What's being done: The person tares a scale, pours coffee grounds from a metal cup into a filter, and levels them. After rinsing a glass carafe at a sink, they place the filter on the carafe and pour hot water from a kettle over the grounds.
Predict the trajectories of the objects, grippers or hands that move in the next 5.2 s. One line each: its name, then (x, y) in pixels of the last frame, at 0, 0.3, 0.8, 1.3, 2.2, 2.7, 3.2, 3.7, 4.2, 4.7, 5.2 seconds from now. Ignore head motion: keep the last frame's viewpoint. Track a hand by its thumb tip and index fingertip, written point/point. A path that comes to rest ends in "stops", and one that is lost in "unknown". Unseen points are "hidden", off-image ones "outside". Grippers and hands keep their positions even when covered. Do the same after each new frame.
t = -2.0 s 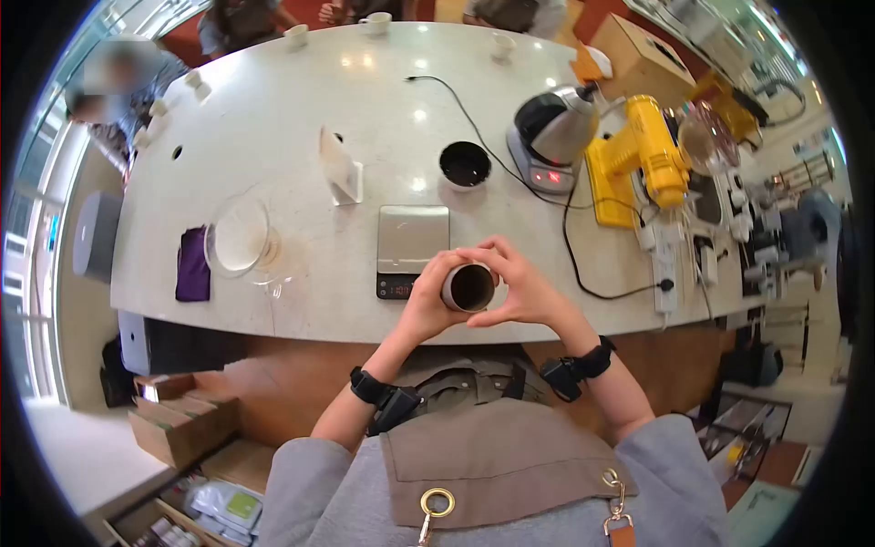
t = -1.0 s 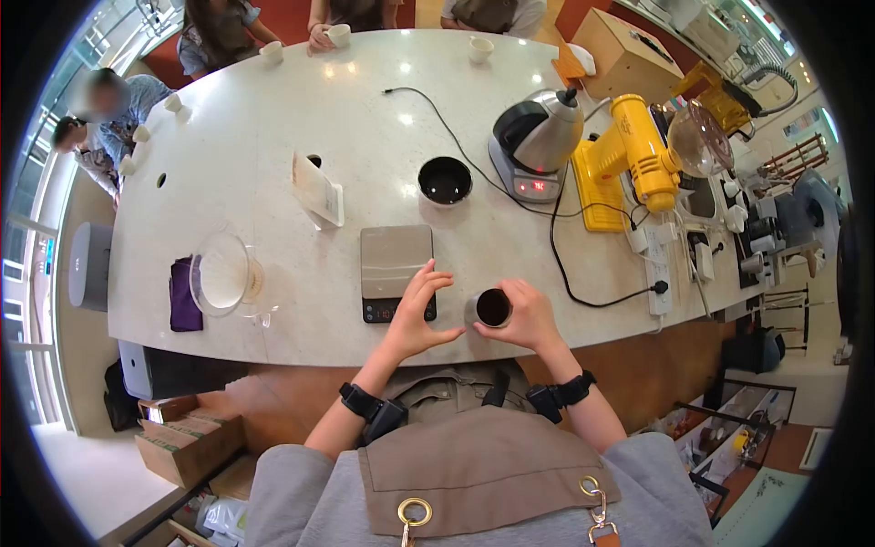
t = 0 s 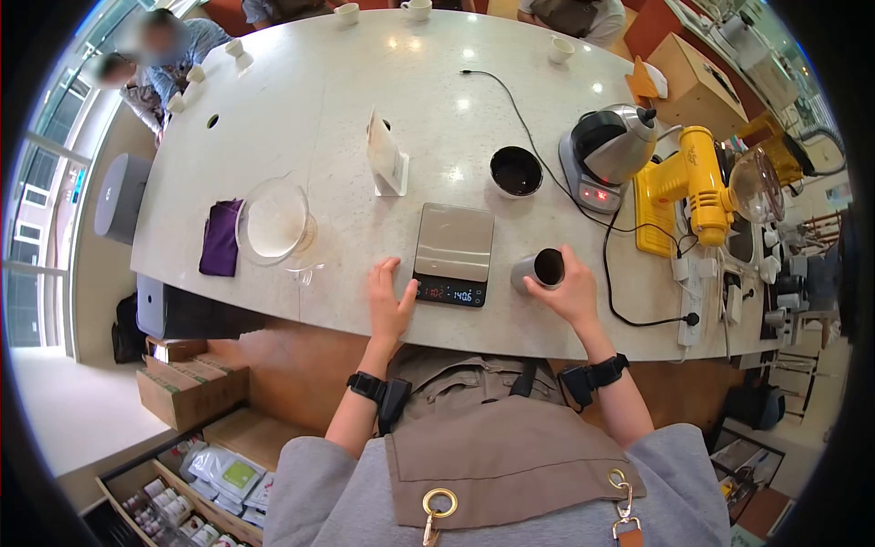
left hand: (413, 281)/(398, 260) (433, 292)/(411, 262) (450, 307)/(446, 266) (451, 308)/(442, 267) (459, 322)/(464, 279) (451, 292)/(433, 249) (445, 296)/(437, 257) (435, 300)/(422, 275) (435, 295)/(411, 267) (443, 304)/(413, 270) (430, 291)/(412, 278)

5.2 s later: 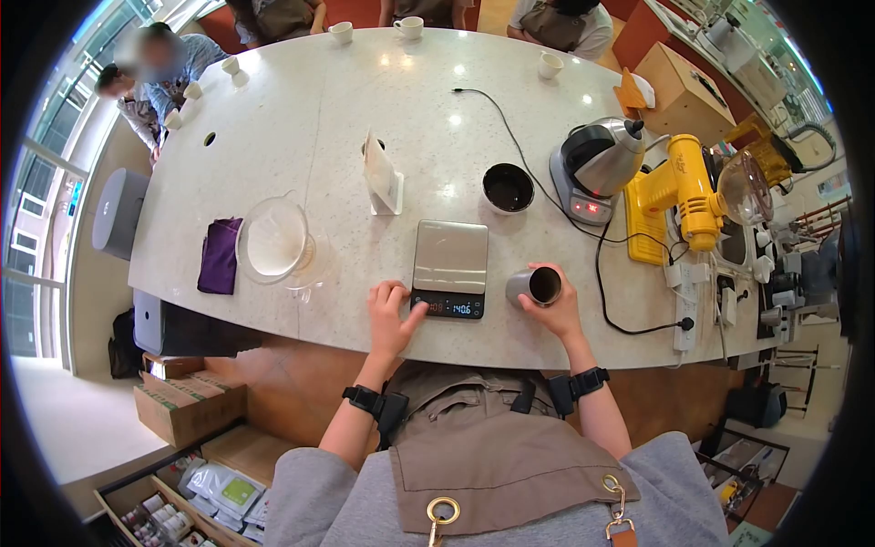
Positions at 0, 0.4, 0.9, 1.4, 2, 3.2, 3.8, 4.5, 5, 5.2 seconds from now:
left hand: (427, 307)/(409, 295) (418, 299)/(409, 294) (409, 311)/(407, 309) (419, 321)/(407, 310) (429, 319)/(408, 311) stops

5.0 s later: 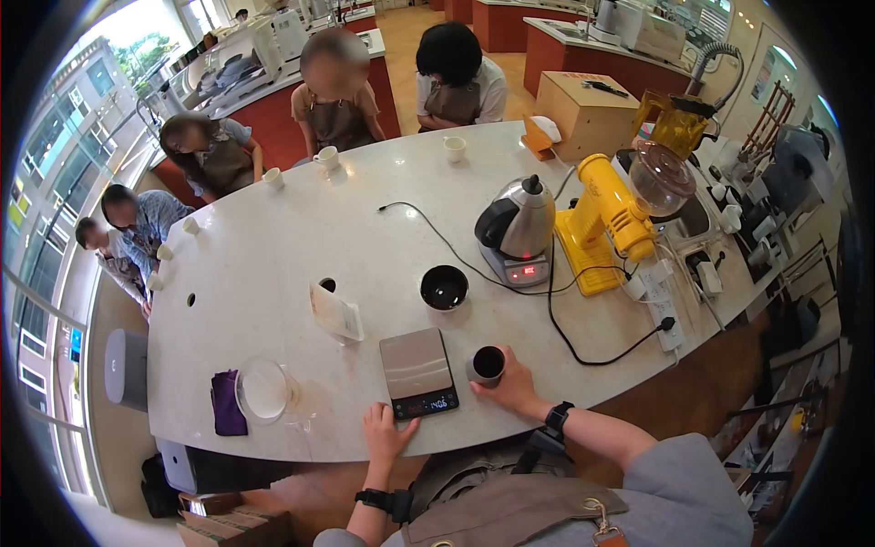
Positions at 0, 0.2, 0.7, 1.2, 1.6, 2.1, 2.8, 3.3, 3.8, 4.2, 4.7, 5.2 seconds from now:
left hand: (416, 420)/(394, 413) (414, 420)/(393, 418) (404, 421)/(386, 404) stops
right hand: (475, 384)/(493, 350) (476, 384)/(494, 350) (491, 395)/(507, 358) (498, 398)/(506, 374) (500, 396)/(505, 378) (501, 396)/(504, 378) stops

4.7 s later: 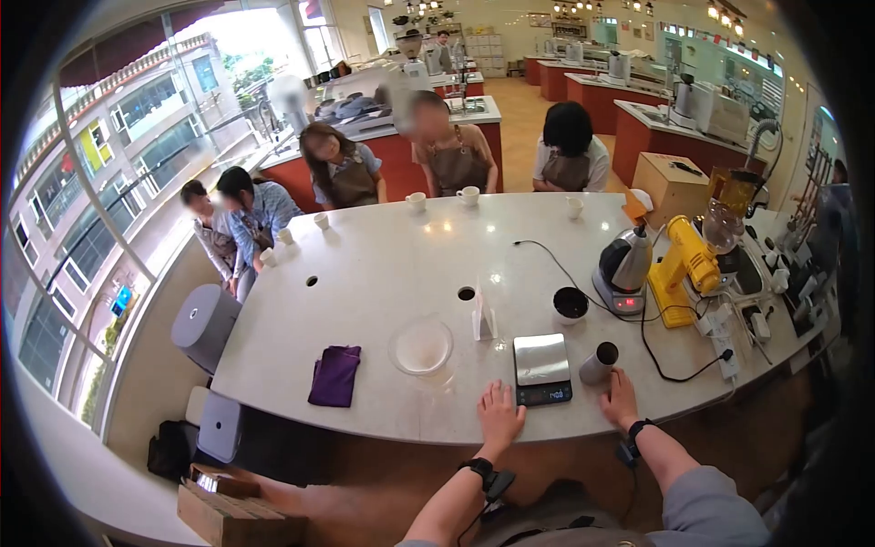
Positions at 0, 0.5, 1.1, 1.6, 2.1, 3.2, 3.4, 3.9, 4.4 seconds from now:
left hand: (521, 406)/(506, 386) (521, 406)/(508, 386) (518, 408)/(508, 390) (527, 407)/(513, 390) (526, 406)/(513, 389) (521, 403)/(511, 389) (521, 403)/(512, 389) (506, 414)/(503, 402) (418, 429)/(400, 411)

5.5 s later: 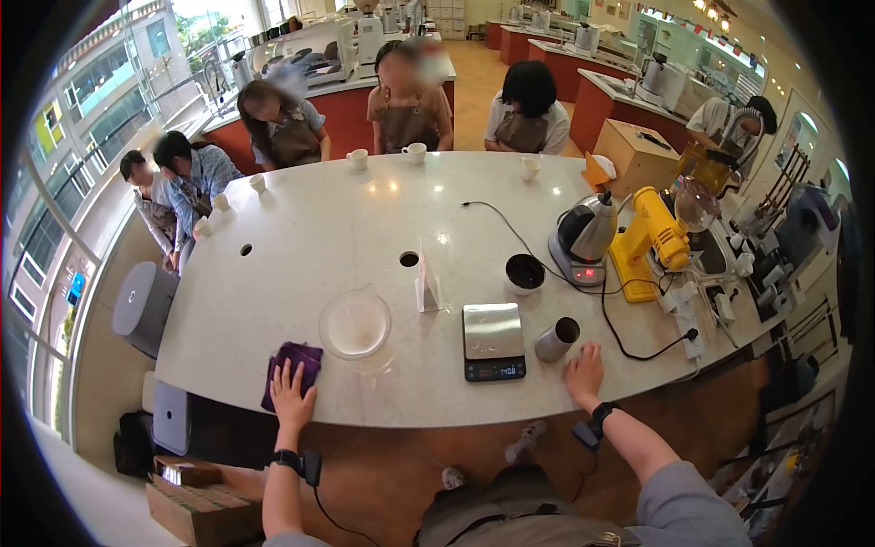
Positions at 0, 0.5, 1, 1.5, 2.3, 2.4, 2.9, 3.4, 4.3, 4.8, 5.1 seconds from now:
purple cloth: (293, 373) (374, 409) (436, 388) (437, 362) (360, 404) (338, 401) (297, 365) (291, 349) stops
left hand: (313, 391)/(300, 364) (409, 435)/(390, 403) (456, 393)/(447, 363) (453, 371)/(449, 339) (369, 424)/(378, 400) (349, 418)/(357, 395) (312, 374)/(307, 346) (316, 360)/(300, 339) (263, 401)/(269, 417) stops
right hand: (577, 360)/(584, 349) (574, 363)/(581, 351) (574, 372)/(580, 352) (579, 385)/(579, 360) (579, 386)/(578, 360) (581, 386)/(579, 360) (579, 386)/(578, 362) (577, 387)/(579, 360) (577, 388)/(579, 363) stops

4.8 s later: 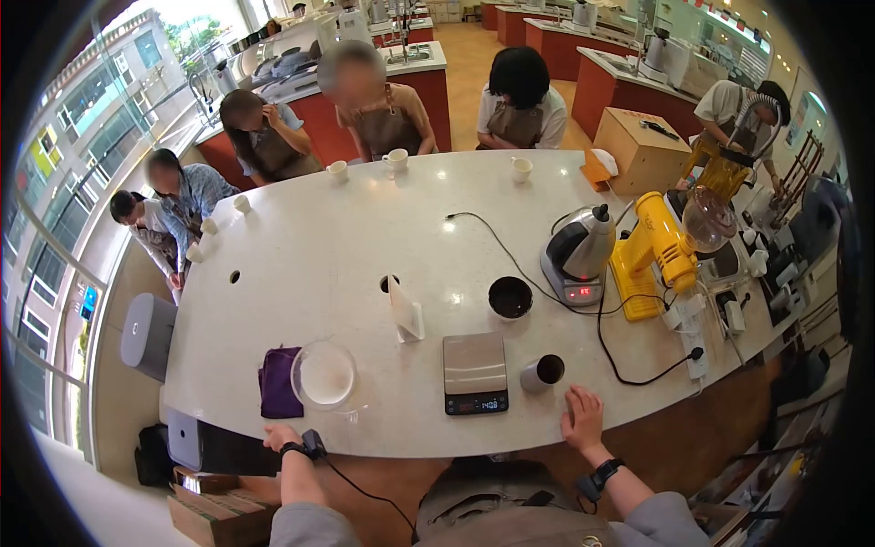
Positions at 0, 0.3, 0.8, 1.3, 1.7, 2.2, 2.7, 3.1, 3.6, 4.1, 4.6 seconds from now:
glass carafe with filter dripper: (327, 375) (327, 375) (327, 375) (327, 375) (327, 375) (327, 375) (327, 375) (331, 378) (385, 382) stops
left hand: (262, 426)/(270, 440) (263, 425)/(272, 438) (263, 425)/(272, 438) (264, 426)/(272, 439) (266, 426)/(259, 441) (340, 422)/(348, 424) (347, 415)/(355, 419) (346, 401)/(357, 424) (379, 405)/(391, 426) (367, 432)/(357, 422) (369, 436)/(355, 425)
right hand: (566, 417)/(568, 395) (567, 417)/(570, 400) (552, 437)/(549, 426) (474, 458)/(473, 458) (474, 431)/(471, 433) (497, 431)/(510, 416) (497, 428)/(503, 405) (510, 428)/(502, 406) (510, 424)/(503, 407) (500, 418)/(512, 400) (479, 410)/(505, 375)

